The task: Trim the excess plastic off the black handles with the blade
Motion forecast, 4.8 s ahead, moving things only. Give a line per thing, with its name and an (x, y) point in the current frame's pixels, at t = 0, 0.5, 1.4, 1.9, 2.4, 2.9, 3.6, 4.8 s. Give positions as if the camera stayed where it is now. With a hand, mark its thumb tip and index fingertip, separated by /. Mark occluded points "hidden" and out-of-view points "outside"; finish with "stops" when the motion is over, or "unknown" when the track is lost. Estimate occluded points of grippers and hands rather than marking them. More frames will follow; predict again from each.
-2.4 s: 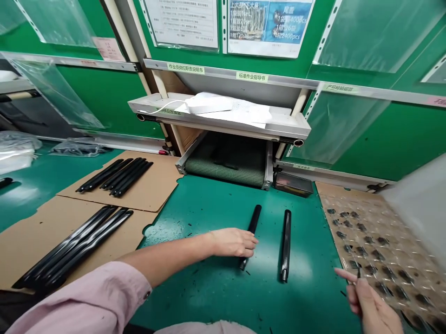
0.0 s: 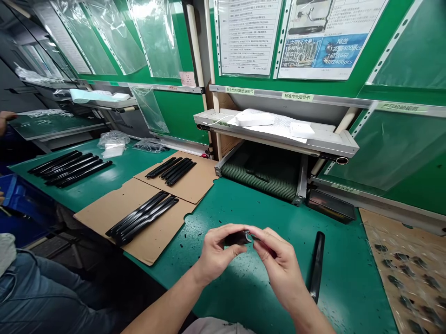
long glossy black plastic handle: (237, 238) (215, 227) (254, 237) (222, 209) (224, 217) (221, 215) stops
trimming blade with pink handle: (265, 246) (263, 246) (272, 265) (246, 298) (248, 254) (250, 257) (246, 252) (242, 243)
left hand: (246, 247)/(249, 230) (232, 231)/(236, 224) (255, 247)/(253, 226) (228, 194)/(231, 193) (232, 198)/(230, 204) (229, 197)/(225, 204) (220, 199)/(227, 200) (217, 198)/(225, 210)
right hand: (256, 242)/(246, 228) (252, 242)/(245, 225) (254, 246)/(254, 228) (240, 277)/(237, 281) (222, 268)/(240, 262) (222, 265)/(242, 265) (219, 268)/(240, 261) (223, 249)/(241, 256)

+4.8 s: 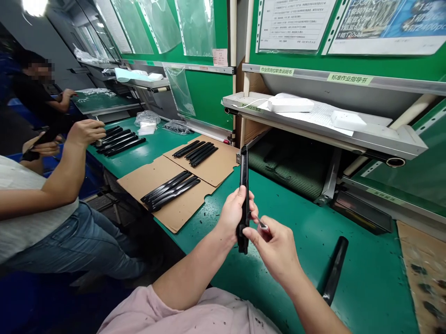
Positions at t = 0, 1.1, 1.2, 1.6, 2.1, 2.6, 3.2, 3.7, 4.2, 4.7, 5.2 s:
long glossy black plastic handle: (244, 199) (248, 205) (243, 198) (238, 189) (244, 200) (265, 207) (248, 200) (238, 199) (207, 208) (217, 193) (245, 209)
trimming blade with pink handle: (266, 229) (272, 241) (278, 251) (273, 260) (280, 246) (277, 249) (277, 247) (270, 234) (286, 217) (305, 211) (270, 229)
left hand: (245, 181)/(251, 195) (253, 188)/(255, 206) (248, 184)/(250, 201) (240, 180)/(246, 188) (243, 183)/(259, 187) (261, 192)/(280, 204) (256, 183)/(254, 194) (244, 184)/(242, 196) (245, 199)/(240, 201) (239, 192)/(235, 193) (244, 183)/(252, 199)
right hand: (248, 231)/(262, 241) (265, 237)/(262, 234) (263, 241)/(260, 245) (252, 254)/(258, 272) (263, 241)/(262, 241) (261, 248)/(266, 268) (263, 245)/(261, 236) (258, 222)/(257, 228) (278, 209)/(275, 202) (294, 208)/(292, 205) (242, 244)/(258, 234)

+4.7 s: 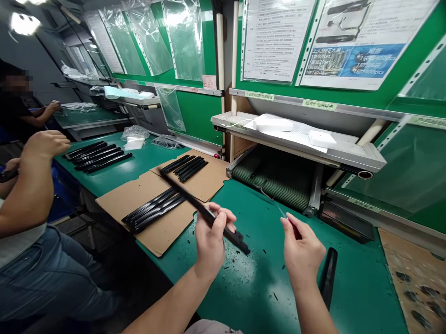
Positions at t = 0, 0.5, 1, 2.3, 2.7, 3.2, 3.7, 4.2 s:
long glossy black plastic handle: (206, 212) (234, 227) (233, 225) (245, 250) (240, 234) (238, 232) (231, 269) (237, 227)
trimming blade with pink handle: (292, 225) (260, 246) (264, 236) (293, 200) (273, 238) (276, 253) (282, 236) (273, 243)
left hand: (228, 210)/(224, 211) (233, 200)/(242, 216) (231, 199)/(240, 214) (260, 248)/(254, 252) (246, 235)/(240, 240) (243, 231)/(240, 239) (251, 249)/(248, 252) (237, 221)/(239, 221)
right hand: (282, 223)/(281, 220) (232, 265)/(248, 253) (253, 237)/(252, 237) (293, 189)/(280, 193) (253, 266)/(262, 244) (255, 265)/(277, 261) (253, 232)/(266, 235) (256, 239)/(258, 250)

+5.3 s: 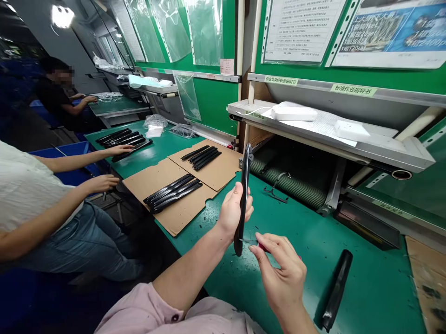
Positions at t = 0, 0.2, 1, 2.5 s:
long glossy black plastic handle: (243, 199) (247, 208) (249, 225) (223, 180)
trimming blade with pink handle: (265, 248) (273, 232) (304, 206) (272, 236)
left hand: (242, 180)/(249, 194) (245, 185)/(251, 204) (249, 205)/(258, 225) (230, 200)/(238, 202)
right hand: (258, 248)/(256, 238) (262, 230)/(260, 221) (291, 201)/(292, 191) (251, 233)/(249, 231)

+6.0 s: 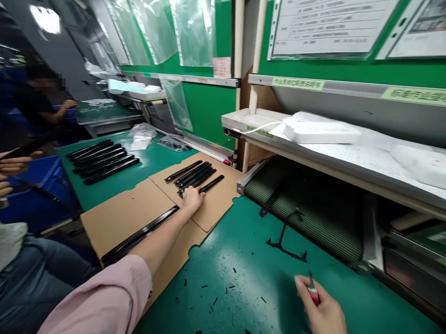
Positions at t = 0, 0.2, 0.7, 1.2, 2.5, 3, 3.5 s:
trimming blade with pink handle: hidden (297, 244) (303, 264) outside hidden hidden hidden
branched black plastic sprue: (285, 229) (286, 227) (299, 237) (339, 301) outside outside outside
long glossy black plastic handle: (272, 199) (272, 199) (271, 197) (270, 244) outside stops
left hand: (205, 192)/(203, 189) (207, 189)/(206, 181) (277, 205)/(269, 198) (254, 267)/(260, 243) outside outside outside

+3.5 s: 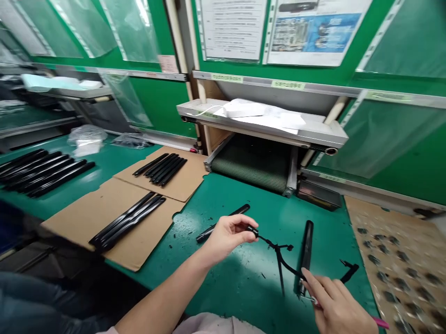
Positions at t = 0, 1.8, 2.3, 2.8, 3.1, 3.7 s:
trimming blade with pink handle: (345, 311) hidden hidden (307, 275) (305, 294) (294, 257)
long glossy black plastic handle: (223, 224) (223, 224) (237, 223) (251, 222) (240, 244) (216, 246)

